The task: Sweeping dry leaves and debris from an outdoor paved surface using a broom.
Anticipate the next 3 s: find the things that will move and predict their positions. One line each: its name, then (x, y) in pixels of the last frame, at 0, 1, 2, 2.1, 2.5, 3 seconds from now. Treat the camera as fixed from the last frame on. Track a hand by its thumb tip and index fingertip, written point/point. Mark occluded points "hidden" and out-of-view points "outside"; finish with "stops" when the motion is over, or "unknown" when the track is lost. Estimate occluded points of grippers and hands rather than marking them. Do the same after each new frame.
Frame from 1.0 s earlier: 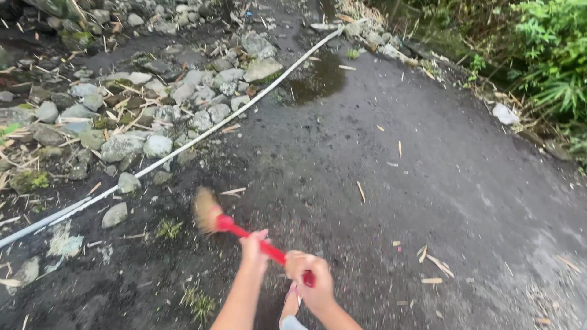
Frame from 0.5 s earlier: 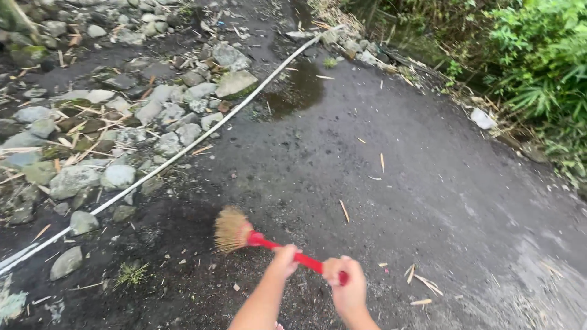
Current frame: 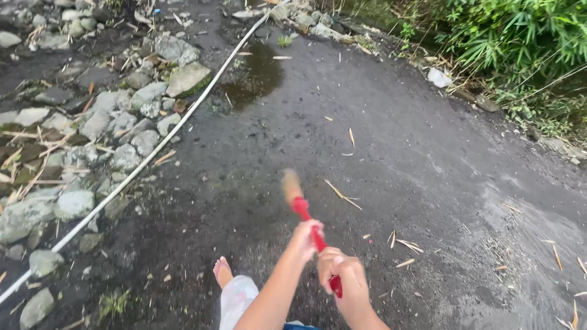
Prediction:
red-handled straw broom: (306, 220) (203, 115) (211, 95) (211, 101) (324, 86) (333, 117)
left hand: (318, 222)/(316, 224) (230, 135)/(228, 137) (231, 121)/(228, 125) (232, 127)/(231, 129) (333, 116)/(335, 118) (348, 152)/(345, 154)
right hand: (339, 257)/(333, 284) (205, 111)/(204, 133) (250, 58)/(249, 76) (259, 63)/(258, 79) (319, 64)/(315, 78) (391, 97)/(377, 105)

